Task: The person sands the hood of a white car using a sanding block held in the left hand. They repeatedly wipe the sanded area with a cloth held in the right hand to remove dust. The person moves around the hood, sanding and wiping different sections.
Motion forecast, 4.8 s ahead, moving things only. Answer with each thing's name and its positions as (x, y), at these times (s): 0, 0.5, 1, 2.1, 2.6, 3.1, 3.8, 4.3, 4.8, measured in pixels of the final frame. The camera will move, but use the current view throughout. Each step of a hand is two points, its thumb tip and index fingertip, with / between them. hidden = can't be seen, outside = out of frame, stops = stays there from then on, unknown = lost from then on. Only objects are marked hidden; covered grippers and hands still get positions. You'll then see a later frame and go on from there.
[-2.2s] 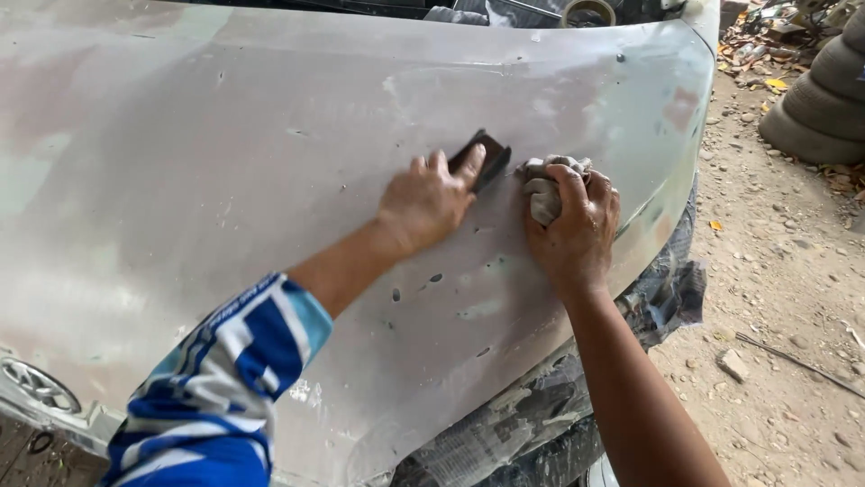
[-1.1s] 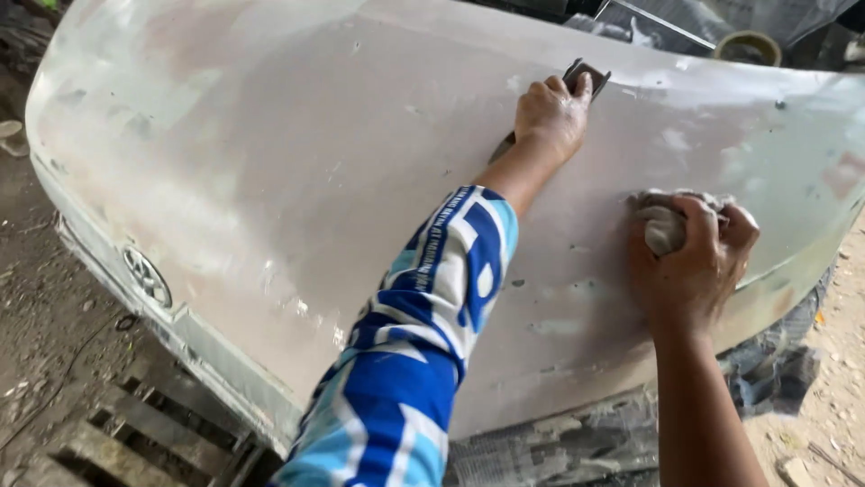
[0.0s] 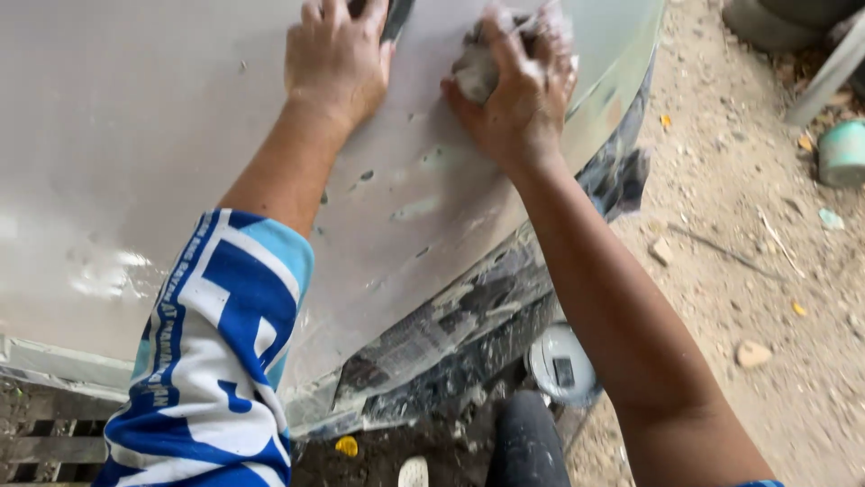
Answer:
black sanding block: (384, 16) outside outside outside (467, 12) outside outside outside outside
crumpled grey cloth: (489, 61) outside outside outside outside outside outside outside outside
left hand: (390, 48)/(377, 3) (445, 15)/outside outside (441, 15)/outside (471, 54)/outside outside outside outside outside
right hand: (458, 69)/outside outside outside outside outside outside outside outside outside

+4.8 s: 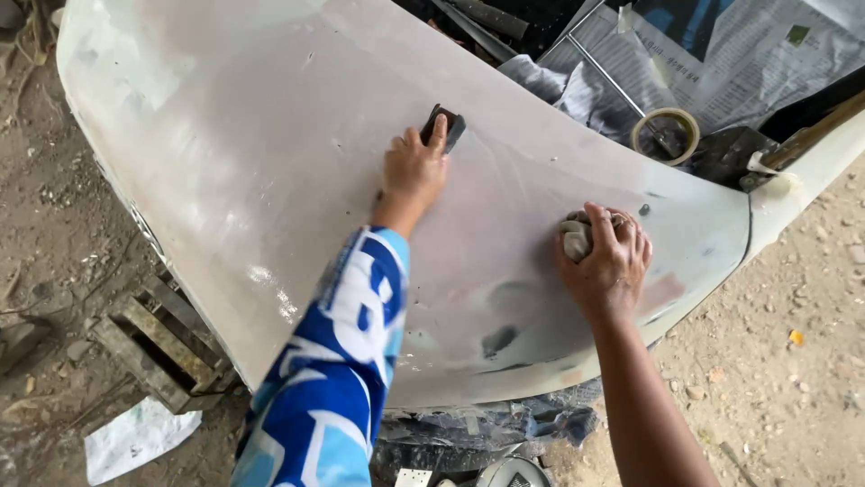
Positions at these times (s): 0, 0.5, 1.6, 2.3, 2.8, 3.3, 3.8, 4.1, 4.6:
black sanding block: (441, 131) (409, 151) (472, 268) (468, 154) (537, 196) (570, 204) (502, 164) (592, 209) (513, 195)
crumpled grey cloth: (581, 237) (579, 238) (559, 221) (626, 246) (620, 239) (636, 239) (640, 247) (639, 249) (634, 253)
left hand: (444, 156)/(442, 116) (418, 182)/(408, 141) (472, 299)/(481, 256) (469, 181)/(471, 139) (538, 212)/(536, 174) (566, 237)/(570, 188) (502, 178)/(478, 150) (566, 229)/(591, 188) (506, 223)/(517, 173)
right hand: (562, 238)/(589, 205) (560, 239)/(586, 209) (544, 223)/(564, 210) (618, 234)/(636, 230) (605, 235)/(630, 224) (623, 234)/(641, 226) stops

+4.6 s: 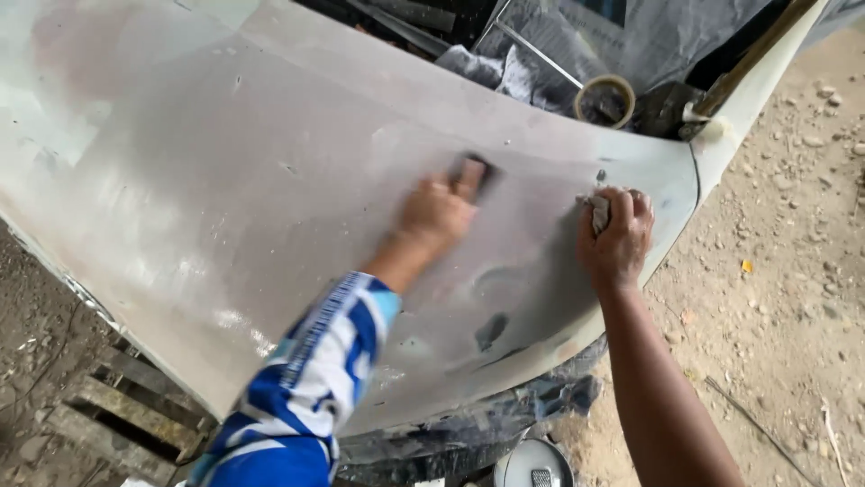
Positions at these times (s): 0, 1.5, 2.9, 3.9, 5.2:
black sanding block: (472, 179) (319, 169) (376, 237) (351, 190) (386, 164)
crumpled grey cloth: (599, 212) (583, 204) (314, 206) (272, 226) (272, 224)
left hand: (471, 207)/(471, 156) (337, 195)/(313, 155) (315, 213)/(308, 197) (315, 240)/(267, 209) (310, 229)/(263, 207)
right hand: (589, 200)/(603, 188) (566, 207)/(584, 193) (393, 273)/(369, 229) (366, 209)/(346, 166) (404, 189)/(383, 149)

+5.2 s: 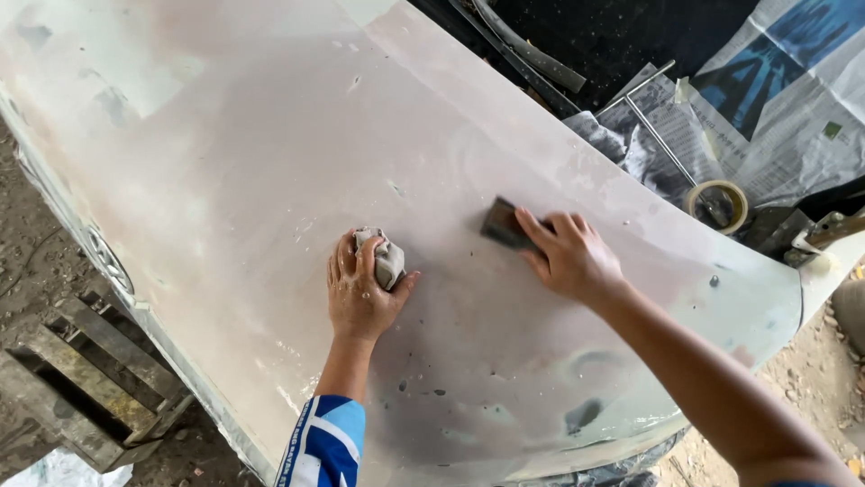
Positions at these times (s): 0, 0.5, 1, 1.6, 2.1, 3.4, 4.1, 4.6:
black sanding block: (514, 227) (502, 186) (469, 144) (440, 172) (432, 203) (422, 143) (449, 123) (474, 120)
right hand: (524, 256)/(518, 213) (512, 216)/(508, 171) (474, 171)/(473, 126) (451, 203)/(447, 157) (446, 232)/(435, 187) (434, 174)/(431, 128) (455, 151)/(455, 106) (478, 148)/(482, 104)

